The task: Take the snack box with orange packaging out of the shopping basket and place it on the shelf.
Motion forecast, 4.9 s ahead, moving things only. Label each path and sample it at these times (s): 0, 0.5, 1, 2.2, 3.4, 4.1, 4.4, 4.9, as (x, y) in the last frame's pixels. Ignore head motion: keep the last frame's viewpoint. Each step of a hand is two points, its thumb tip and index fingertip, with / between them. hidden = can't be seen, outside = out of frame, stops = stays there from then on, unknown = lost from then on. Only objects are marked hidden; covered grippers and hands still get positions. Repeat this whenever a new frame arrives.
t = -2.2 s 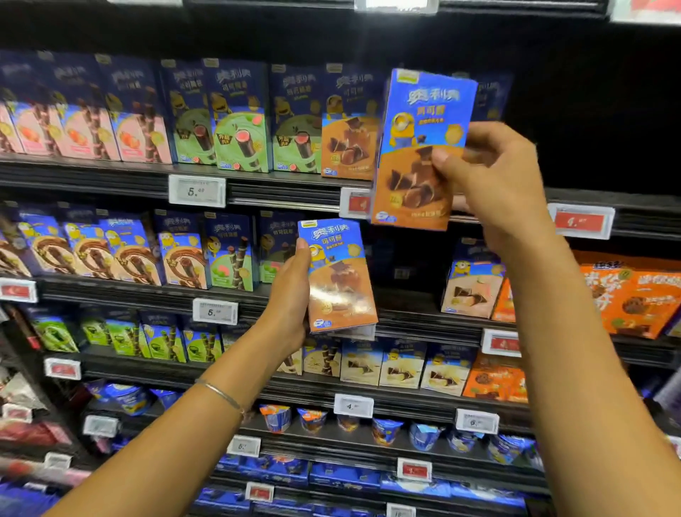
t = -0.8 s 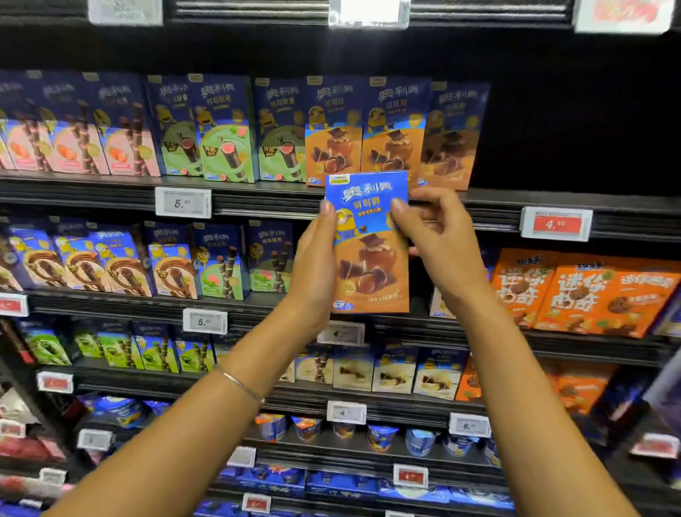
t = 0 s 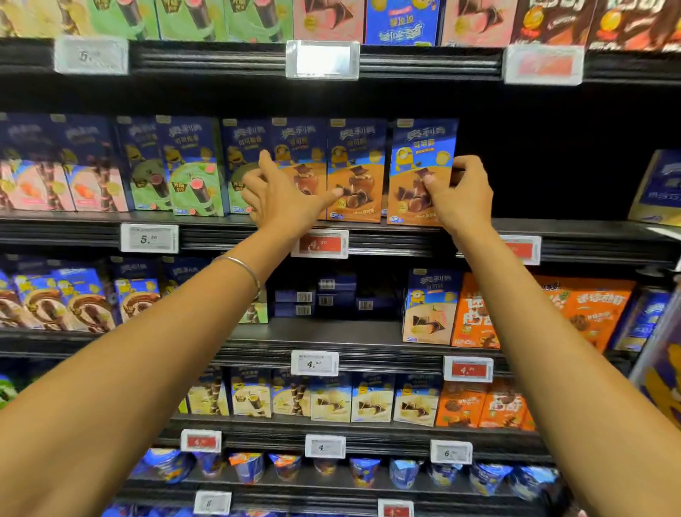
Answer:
left hand: (341, 188)/(262, 152) (344, 193)/(270, 159) (341, 195)/(270, 159) (246, 482)/(276, 487) outside outside outside outside
right hand: (427, 172)/(450, 161) (424, 169)/(441, 169) (424, 173)/(435, 172) (392, 474)/(372, 489) outside outside outside outside

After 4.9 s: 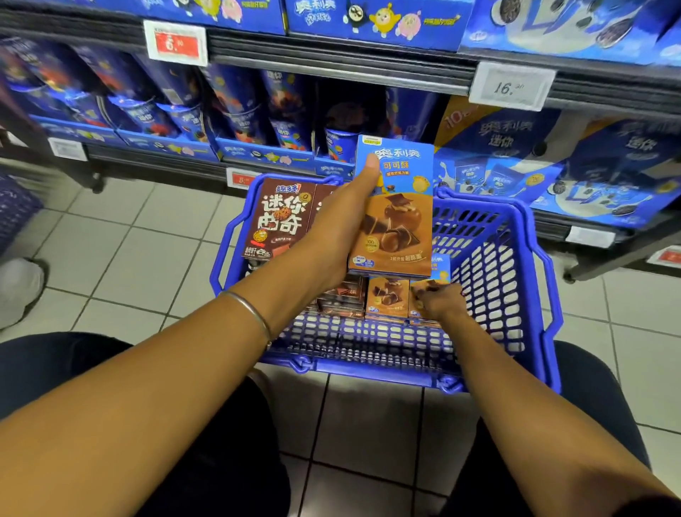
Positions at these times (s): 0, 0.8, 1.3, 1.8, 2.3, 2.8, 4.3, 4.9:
blue and orange Oreo box: (392, 208) (393, 219) (384, 212) (393, 263) (384, 258) (378, 253) (378, 242) (395, 264)
blue and orange Oreo box: (431, 284) (448, 258) (483, 160) (408, 183) (399, 174) (400, 162) (385, 152) (377, 158)
blue and orange Oreo box: (387, 296) (387, 296) (387, 296) (387, 296) (387, 296) (379, 290) (508, 155) (419, 181)
left hand: (377, 163)/(403, 194) (375, 159)/(408, 195) (356, 148)/(376, 209) (352, 144)/(404, 186) (368, 135)/(406, 167) (361, 120)/(405, 152) (340, 116)/(391, 145) (376, 128)/(429, 158)
right hand: (415, 288)/(437, 293) (447, 263)/(462, 264) (507, 165)/(500, 164) (436, 193)/(418, 190) (428, 237)/(420, 246) (382, 281)/(392, 286) (550, 107)/(520, 118) (438, 145)/(446, 146)

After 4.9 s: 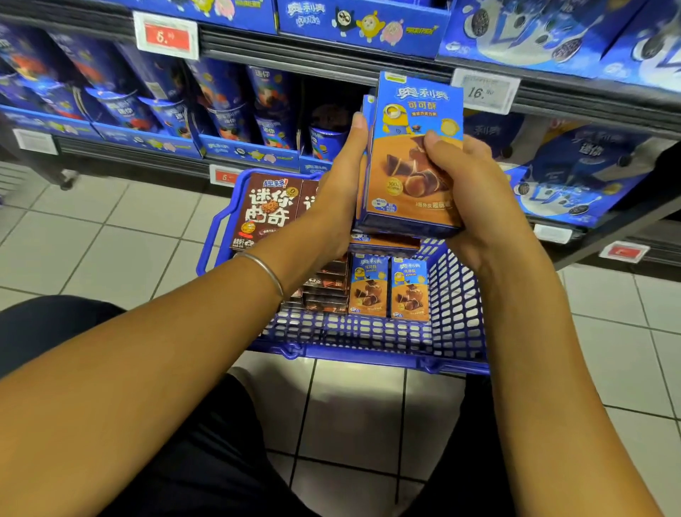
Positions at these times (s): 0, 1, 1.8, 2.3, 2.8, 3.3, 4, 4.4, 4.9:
blue and orange Oreo box: (385, 243) (388, 243) (388, 246) (370, 240) (377, 245) (377, 243) (374, 239) (374, 238) (368, 228)
blue and orange Oreo box: (415, 152) (400, 146) (403, 151) (384, 151) (388, 195) (391, 207) (381, 201) (382, 198) (377, 187)
blue and orange Oreo box: (410, 289) (405, 286) (400, 290) (471, 157) (436, 105) (402, 110) (375, 98) (374, 96) (374, 83)
blue and orange Oreo box: (369, 285) (369, 285) (369, 285) (369, 285) (369, 285) (369, 285) (366, 285) (366, 291) (468, 169)
left hand: (364, 122)/(412, 152) (357, 129)/(387, 171) (351, 127)/(384, 167) (334, 129)/(389, 157) (349, 131)/(403, 155) (350, 137)/(404, 168) (346, 138)/(399, 165) (345, 137)/(394, 166) (335, 131)/(388, 154)
right hand: (422, 136)/(428, 140) (404, 284)/(405, 292) (400, 286)/(406, 290) (485, 154)/(474, 158) (456, 96)/(437, 105) (480, 98)/(437, 127) (362, 291)/(365, 297) (367, 293)/(372, 297) (489, 172)/(468, 164)

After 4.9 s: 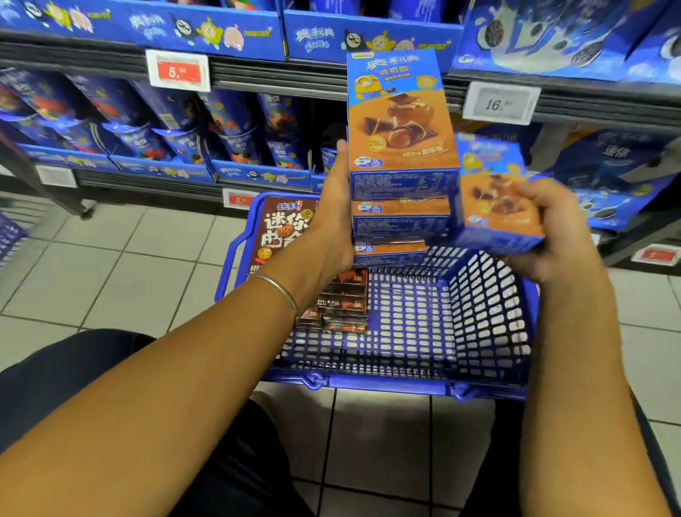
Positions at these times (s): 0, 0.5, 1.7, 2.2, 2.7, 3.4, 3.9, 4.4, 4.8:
blue and orange Oreo box: (400, 119) (377, 124) hidden hidden hidden hidden hidden hidden hidden
blue and orange Oreo box: (496, 192) (499, 58) hidden hidden hidden hidden hidden hidden hidden
left hand: (350, 156)/(407, 177) (351, 178)/(398, 193) unknown
right hand: (513, 187)/(489, 180) (524, 34)/(489, 46) unknown

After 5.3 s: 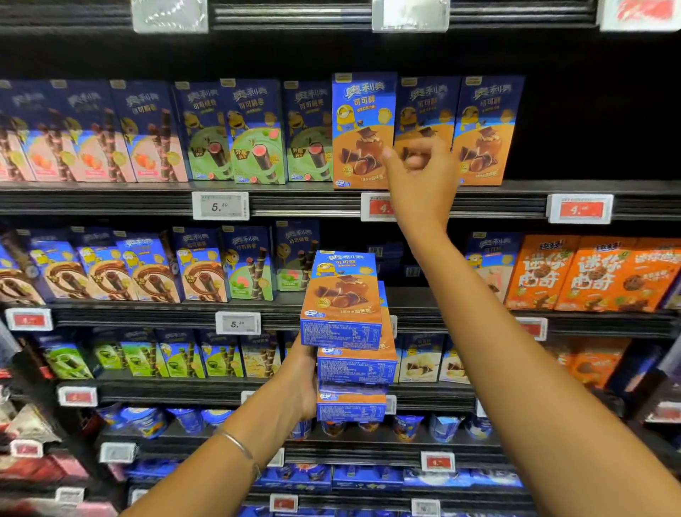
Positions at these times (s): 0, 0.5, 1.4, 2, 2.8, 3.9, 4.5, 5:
blue and orange Oreo box: (351, 405) (353, 413) (358, 427) (347, 410) (347, 400) (366, 411) (385, 375) (385, 319)
blue and orange Oreo box: hidden hidden hidden hidden hidden hidden (380, 327) (416, 253)
blue and orange Oreo box: (358, 362) (362, 373) (362, 368) (350, 330) (351, 322) (369, 340) (434, 306) (513, 164)
blue and orange Oreo box: (343, 297) (348, 308) (348, 274) (440, 110) (427, 131) (432, 125) stops
left hand: (329, 320)/(354, 344) (330, 324)/(361, 347) (333, 323)/(368, 350) (307, 303)/(354, 330) (306, 293)/(353, 322) (330, 311)/(374, 327) (382, 279)/(380, 296) (412, 230)/(382, 241)
right hand: (387, 148)/(404, 148) (344, 277)/(368, 302) (350, 269)/(363, 249) (434, 118)/(463, 106) (428, 132)/(447, 117) (373, 317)/(379, 321) (431, 290)/(427, 279) (520, 158)/(507, 149)

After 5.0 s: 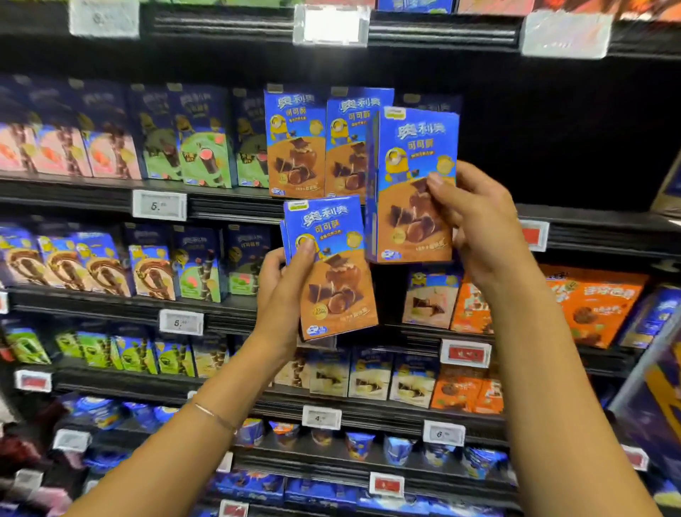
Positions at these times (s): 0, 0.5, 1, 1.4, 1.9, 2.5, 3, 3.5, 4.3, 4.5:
blue and orange Oreo box: (294, 332) (296, 271) (298, 207) (306, 186) (306, 183) (304, 145) (321, 142) (329, 142) (335, 147) (332, 148)
blue and orange Oreo box: (332, 268) (322, 241) (345, 241) (356, 218) (414, 173) (431, 158) (419, 153) stops
blue and orange Oreo box: (415, 185) (429, 151) (428, 152) (431, 146) (431, 146) hidden hidden hidden hidden hidden
left hand: (314, 244)/(310, 253) (303, 216)/(301, 229) (328, 218)/(321, 227) (341, 182)/(328, 202) (319, 175)/(288, 166) (308, 128)/(302, 125) (314, 128)/(306, 114) (319, 130)/(298, 113) (334, 134)/(303, 116) (329, 135)/(284, 116)
right hand: (427, 180)/(422, 170) (443, 139)/(459, 123) (426, 171)/(462, 152) (359, 209)/(367, 196) (418, 172)/(419, 167) (438, 153)/(441, 149) (425, 149)/(431, 139) (423, 146)/(431, 139) (421, 147)/(433, 136) (421, 150)/(456, 133)

